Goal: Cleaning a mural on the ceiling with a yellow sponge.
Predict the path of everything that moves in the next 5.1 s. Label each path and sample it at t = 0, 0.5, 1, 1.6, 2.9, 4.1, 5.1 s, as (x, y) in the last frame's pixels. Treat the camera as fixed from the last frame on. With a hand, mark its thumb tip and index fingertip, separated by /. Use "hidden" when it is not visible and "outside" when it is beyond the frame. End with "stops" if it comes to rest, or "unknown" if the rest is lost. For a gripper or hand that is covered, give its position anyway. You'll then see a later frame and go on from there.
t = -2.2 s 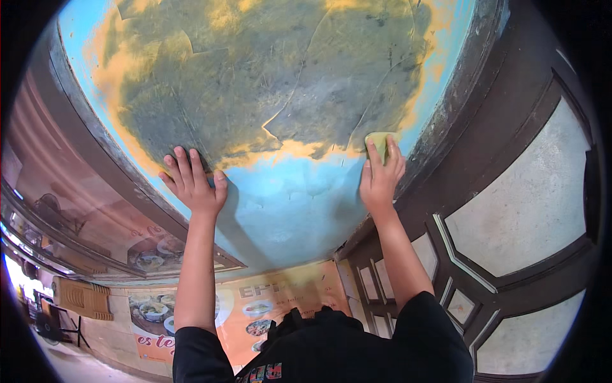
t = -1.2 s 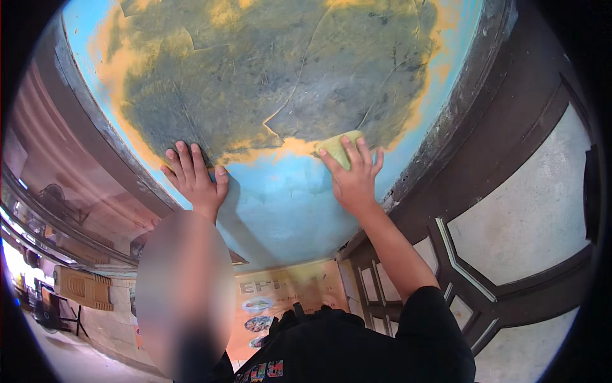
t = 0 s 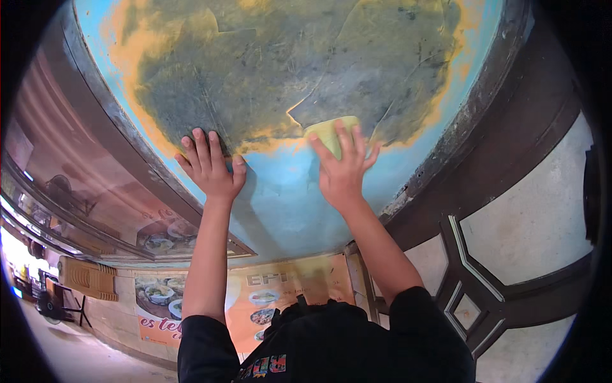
yellow sponge pad: (334, 135) (350, 139) (346, 149) (356, 148) (292, 139) (290, 137) (273, 133)
right hand: (327, 159)/(311, 139) (328, 161)/(321, 136) (336, 167)/(333, 145) (342, 166)/(346, 144) (277, 167)/(259, 152) (272, 169)/(266, 146) (262, 168)/(245, 147)

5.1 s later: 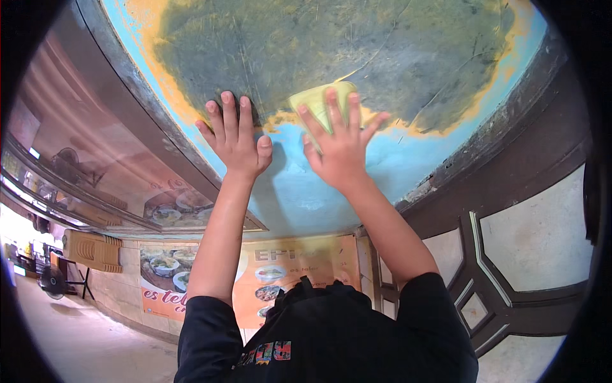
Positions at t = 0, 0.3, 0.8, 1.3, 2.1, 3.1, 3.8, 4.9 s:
yellow sponge pad: (324, 104) (330, 110) (368, 119) (394, 121) (394, 123) (373, 129) (358, 207) (258, 190)
left hand: (264, 134)/(243, 95) (265, 133)/(243, 95) (272, 129)/(247, 95) (282, 126)/(253, 95) unknown
right hand: (306, 142)/(292, 117) (315, 148)/(301, 121) (348, 149)/(341, 122) (376, 147)/(368, 121) (378, 149)/(370, 123) (370, 155)/(358, 130) (368, 203)/(363, 198) (439, 80)/(456, 54)

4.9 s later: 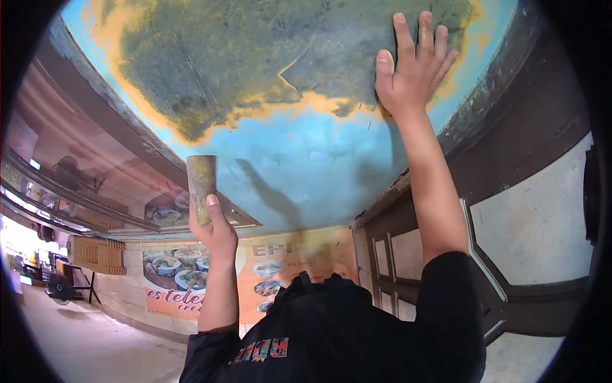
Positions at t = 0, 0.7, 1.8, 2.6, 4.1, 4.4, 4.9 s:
yellow sponge pad: (202, 184) (200, 132) (219, 133) (226, 135) (214, 124) (196, 121) (183, 129)
left hand: (210, 197)/(206, 183) (233, 146)/(210, 125) (239, 147)/(216, 126) (241, 146)/(224, 126) (237, 134)/(212, 116) (233, 131)/(206, 114) (228, 137)/(200, 120)

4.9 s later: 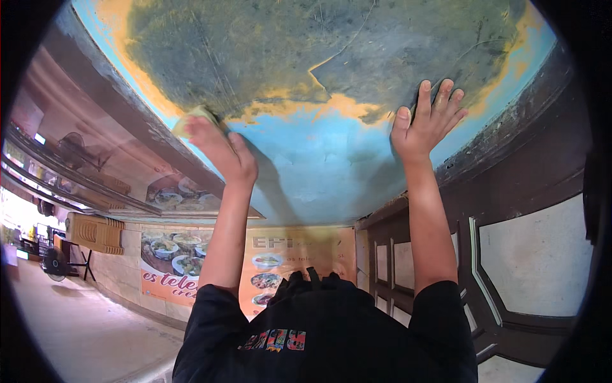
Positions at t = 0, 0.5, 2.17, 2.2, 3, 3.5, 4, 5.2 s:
yellow sponge pad: (198, 125) (232, 127) (205, 124) (205, 123) (217, 113) (228, 117) hidden (269, 118)
left hand: (249, 138)/(219, 116) (256, 144)/(235, 118) (261, 142)/(240, 117) (258, 141)/(232, 117) (265, 134)/(246, 105) (261, 136)/(236, 110) unknown

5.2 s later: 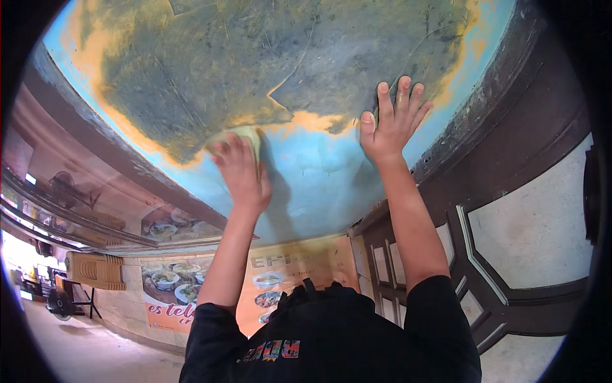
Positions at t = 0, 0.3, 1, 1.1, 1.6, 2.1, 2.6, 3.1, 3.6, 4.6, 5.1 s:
yellow sponge pad: (235, 144) (257, 148) (243, 147) (230, 144) (278, 142) (186, 155) (207, 155) (268, 143) (224, 150) (209, 129) (217, 133)
left hand: (259, 160)/(242, 134) (265, 168)/(256, 137) (252, 165)/(241, 138) (250, 164)/(235, 137) (281, 165)/(276, 133) (220, 163)/(189, 150) (240, 166)/(213, 146) (283, 161)/(264, 133) (253, 161)/(222, 144) (246, 145)/(212, 128) (254, 150)/(220, 130)

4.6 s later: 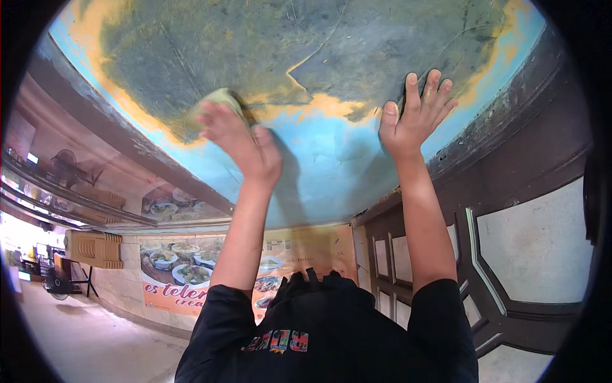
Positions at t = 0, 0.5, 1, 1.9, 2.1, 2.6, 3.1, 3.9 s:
yellow sponge pad: (217, 108) (226, 113) (245, 116) (213, 128) (259, 126) (281, 132) (300, 136) (170, 145)
left hand: (258, 129)/(220, 107) (268, 135)/(230, 110) (279, 135)/(247, 108) (258, 139)/(223, 119) (295, 144)/(268, 116) (306, 148)/(283, 120) (319, 152)/(302, 122) (209, 142)/(170, 136)

